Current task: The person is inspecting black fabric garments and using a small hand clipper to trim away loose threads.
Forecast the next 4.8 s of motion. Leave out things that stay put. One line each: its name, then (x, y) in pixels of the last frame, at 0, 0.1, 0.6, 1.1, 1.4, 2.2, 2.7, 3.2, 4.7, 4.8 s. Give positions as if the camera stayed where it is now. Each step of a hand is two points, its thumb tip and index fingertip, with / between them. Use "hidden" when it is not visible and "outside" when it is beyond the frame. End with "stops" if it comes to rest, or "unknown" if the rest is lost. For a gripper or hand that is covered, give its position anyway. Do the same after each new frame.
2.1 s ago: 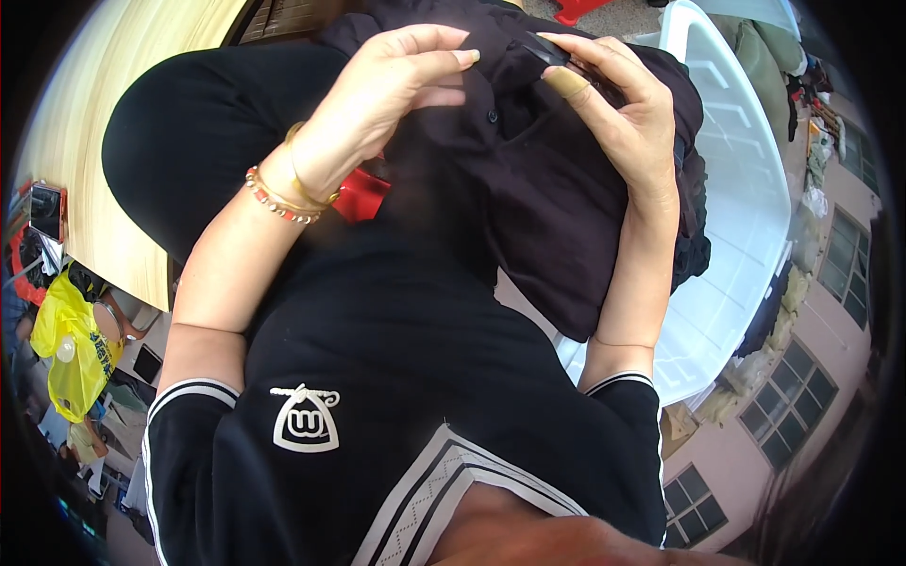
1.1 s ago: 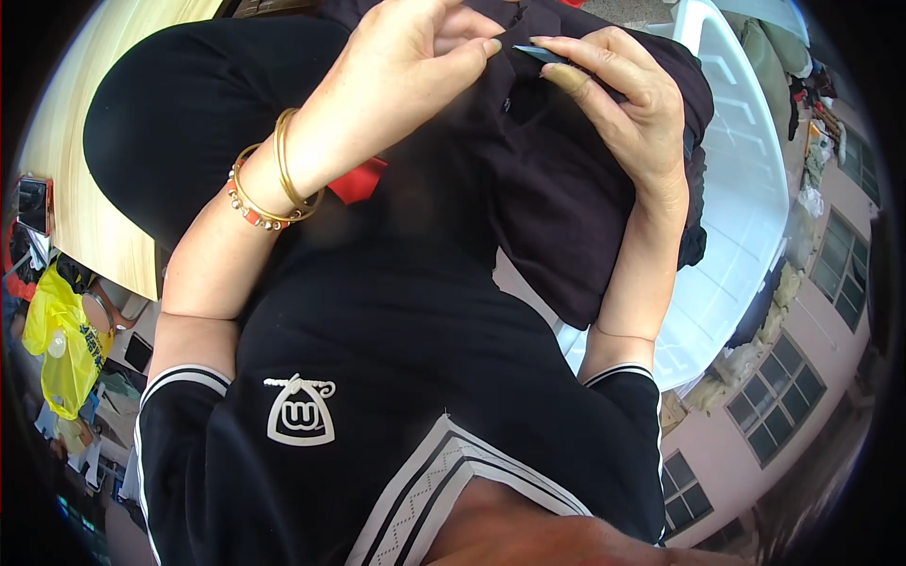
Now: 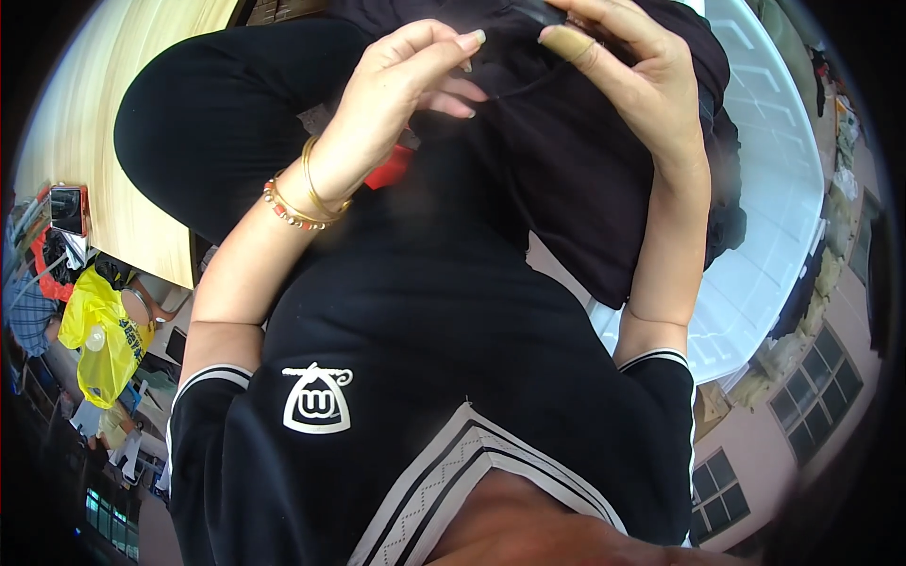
small black thread clipper: (544, 14) (525, 32) (478, 163) (510, 75) (490, 117) (515, 90) (506, 87) (506, 88) (749, 119) (737, 112)
purplish-black garment: (566, 149) (554, 157) (517, 82) (484, 152) (476, 70) (488, 160) (479, 154) hidden hidden hidden
left hand: (469, 47)/(474, 60) (463, 42)/(460, 56) (443, 44)/(431, 43) (447, 58)/(442, 44) (455, 59)/(452, 49) (441, 64)/(456, 10) (448, 58)/(460, 5) unknown
right hand: (546, 39)/(539, 2) (531, 57)/(520, 22) (488, 184)/(473, 156) (518, 100)/(510, 63) (497, 138)/(487, 101) (518, 114)/(509, 68) (512, 108)/(505, 66) (515, 105)/(505, 69) (742, 141)/(752, 118) (731, 132)/(742, 109)

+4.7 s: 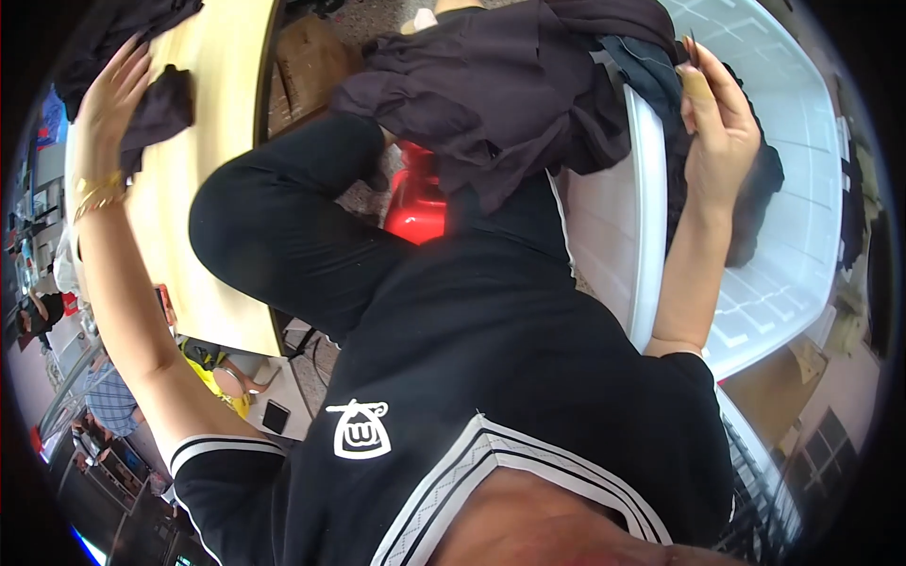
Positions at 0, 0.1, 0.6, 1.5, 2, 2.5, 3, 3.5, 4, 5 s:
small black thread clipper: (692, 54) (680, 55) (641, 86) (670, 20) (590, 19) (555, 22) (516, 59) (515, 56) (591, 19) (496, 65)
purplish-black garment: (474, 99) (474, 99) (516, 141) (514, 79) (500, 104) (459, 99) (443, 100) (448, 111) (470, 100) (457, 130)
left hand: (133, 73)/(149, 54) (303, 28)/(324, 15) (500, 75)/(492, 75) (499, 69)/(501, 39) (504, 105)/(524, 48) (456, 63)/(478, 49) (436, 58)/(458, 50) (445, 64)/(469, 55) (431, 64)/(446, 50) (450, 75)/(464, 59)
right hand: (696, 79)/(695, 52) (683, 77)/(684, 49) (606, 91)/(611, 47) (631, 9)/(622, 33) (558, 30)/(554, 57) (535, 36)/(523, 33) (506, 78)/(491, 32) (509, 76)/(497, 43) (559, 32)/(558, 23) (506, 84)/(487, 51)

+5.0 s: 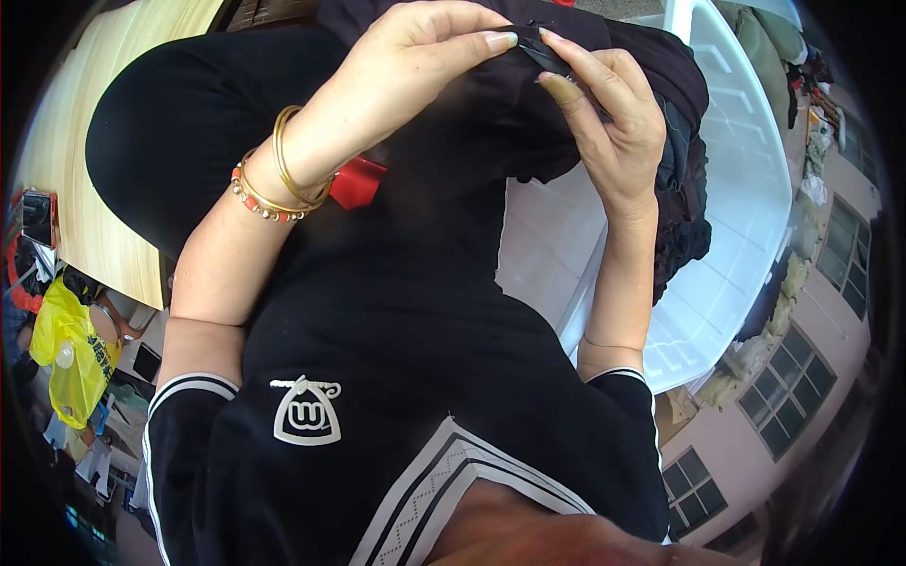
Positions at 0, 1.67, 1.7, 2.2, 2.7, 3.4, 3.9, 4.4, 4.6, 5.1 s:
small black thread clipper: (546, 58) (538, 71) (538, 72) (555, 69) (701, 74) hidden hidden hidden hidden hidden
purplish-black garment: (488, 113) (490, 124) (490, 125) (501, 121) (524, 47) outside stops
purplish-black garment: hidden hidden hidden hidden hidden (538, 112) (538, 112) (518, 79) outside (369, 32)
dark teal garment: hidden hidden hidden hidden (592, 36) (564, 41) (552, 50) hidden hidden hidden
left hand: (494, 42)/(513, 33) (500, 31)/outside (503, 31)/outside (486, 39)/(513, 4) unknown
right hand: (543, 81)/(549, 41) (528, 89)/(530, 49) (527, 89)/(529, 50) (550, 81)/(552, 51) (694, 87)/(700, 66) (694, 61)/(693, 47) (687, 66)/(688, 50) (700, 69)/(693, 46) (703, 73)/(696, 49) (692, 69)/(690, 48)

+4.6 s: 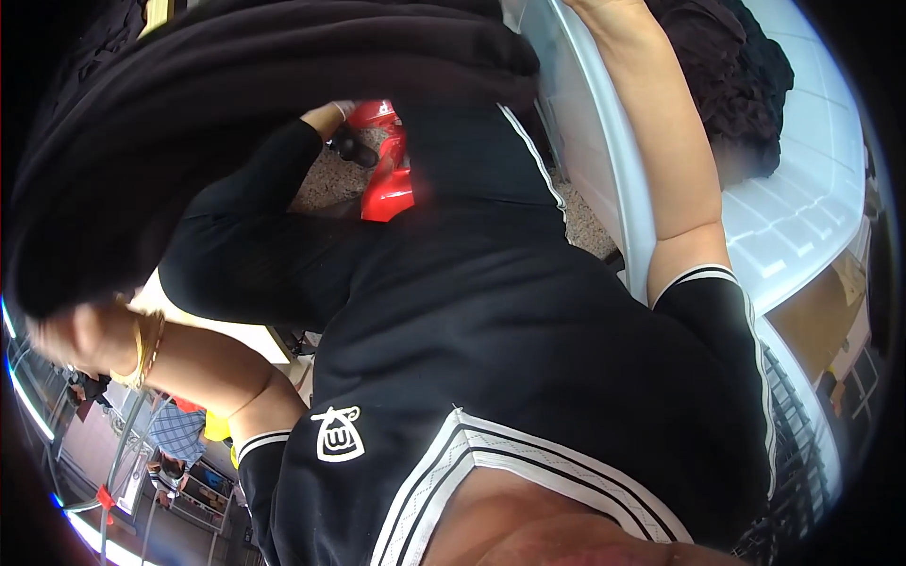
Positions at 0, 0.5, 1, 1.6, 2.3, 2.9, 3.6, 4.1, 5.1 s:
small black thread clipper: hidden hidden hidden outside outside (405, 1) outside outside (392, 41)
purplish-black garment: (241, 92) (276, 115) (385, 85) (416, 94) (337, 90) (370, 151) (266, 56) (377, 99) (369, 130)
dark teal garment: hidden hidden outside (352, 8) stops
left hand: (39, 274)/(35, 186) (88, 265)/(77, 216) (455, 145)/(464, 130) (318, 56)/(303, 65) (371, 64)/(360, 36) (349, 61)/(333, 28) (281, 86)/(293, 84) (320, 65)/(338, 42) (315, 63)/(327, 52)
right hand: outside outside outside outside (396, 9)/(410, 12) (408, 83)/(398, 28) (450, 39)/(408, 26) outside (395, 60)/(358, 27)

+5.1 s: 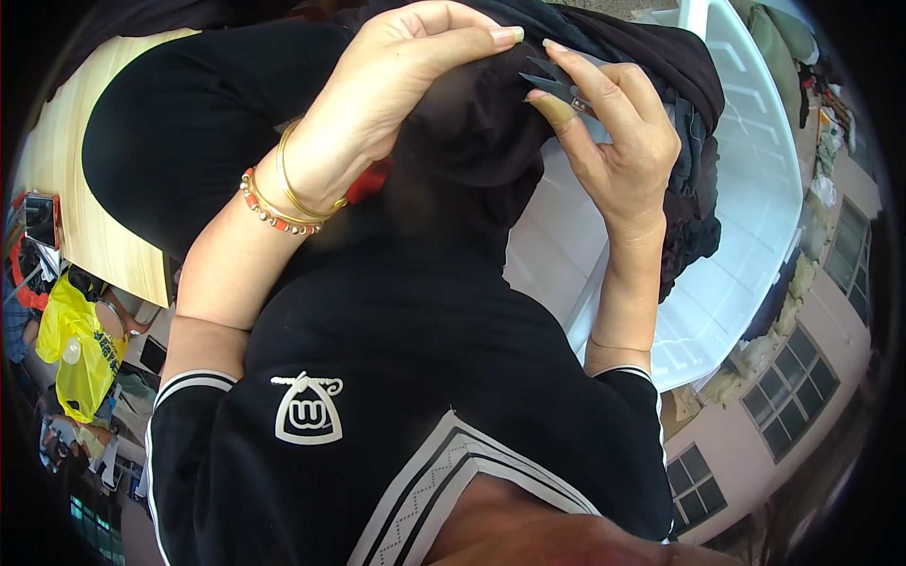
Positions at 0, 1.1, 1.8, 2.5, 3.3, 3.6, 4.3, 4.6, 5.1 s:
small black thread clipper: (561, 89) (624, 77) (565, 74) (625, 72) (545, 69) (546, 70) (586, 61) (660, 55) (729, 84)
purplish-black garment: (474, 134) (490, 118) (483, 125) (498, 116) (479, 151) (483, 153) (496, 167) (487, 125) outside
left hand: (490, 34)/(500, 34) (477, 34)/(496, 35) (495, 39)/(514, 42) (485, 41)/(494, 35) (497, 49)/(514, 45) (498, 52)/(515, 48) (487, 120)/(496, 24) (429, 98)/(449, 68) unknown
right hand: (537, 98)/(557, 55) (592, 80)/(606, 55) (555, 96)/(554, 61) (600, 71)/(614, 57) (540, 92)/(540, 52) (547, 92)/(544, 56) (581, 74)/(586, 45) (643, 69)/(653, 36) (714, 99)/(731, 80)

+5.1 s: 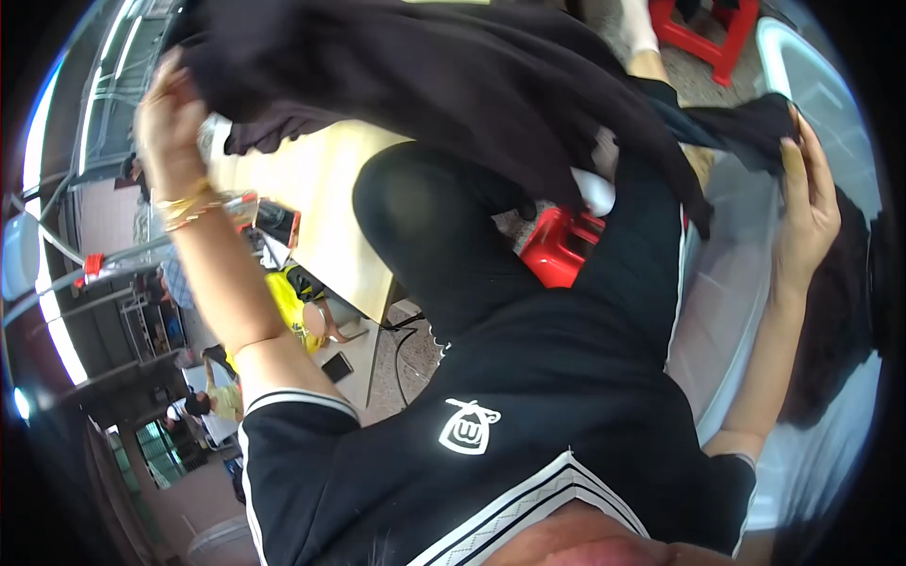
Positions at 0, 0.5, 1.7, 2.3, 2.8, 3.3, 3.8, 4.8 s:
small black thread clipper: (794, 122) hidden (848, 329) hidden hidden hidden hidden (828, 211)
purplish-black garment: (425, 78) outside stops
dark teal garment: (679, 116) (679, 116) (452, 110) (579, 146) (579, 146) (579, 146) hidden hidden
purplish-black garment with loose white thread: (757, 120) (757, 120) (666, 139) (681, 158) stops
purplish-black garment: hidden hidden (817, 293) (809, 252) (840, 310) (792, 183) (732, 188) (680, 189)
left hand: (169, 65)/(173, 52) (396, 3)/outside (365, 58)/(372, 35) (534, 136)/(539, 118) (565, 155)/(572, 139) (562, 132)/(572, 110) (642, 213)/(654, 198) (574, 80)/(573, 88)

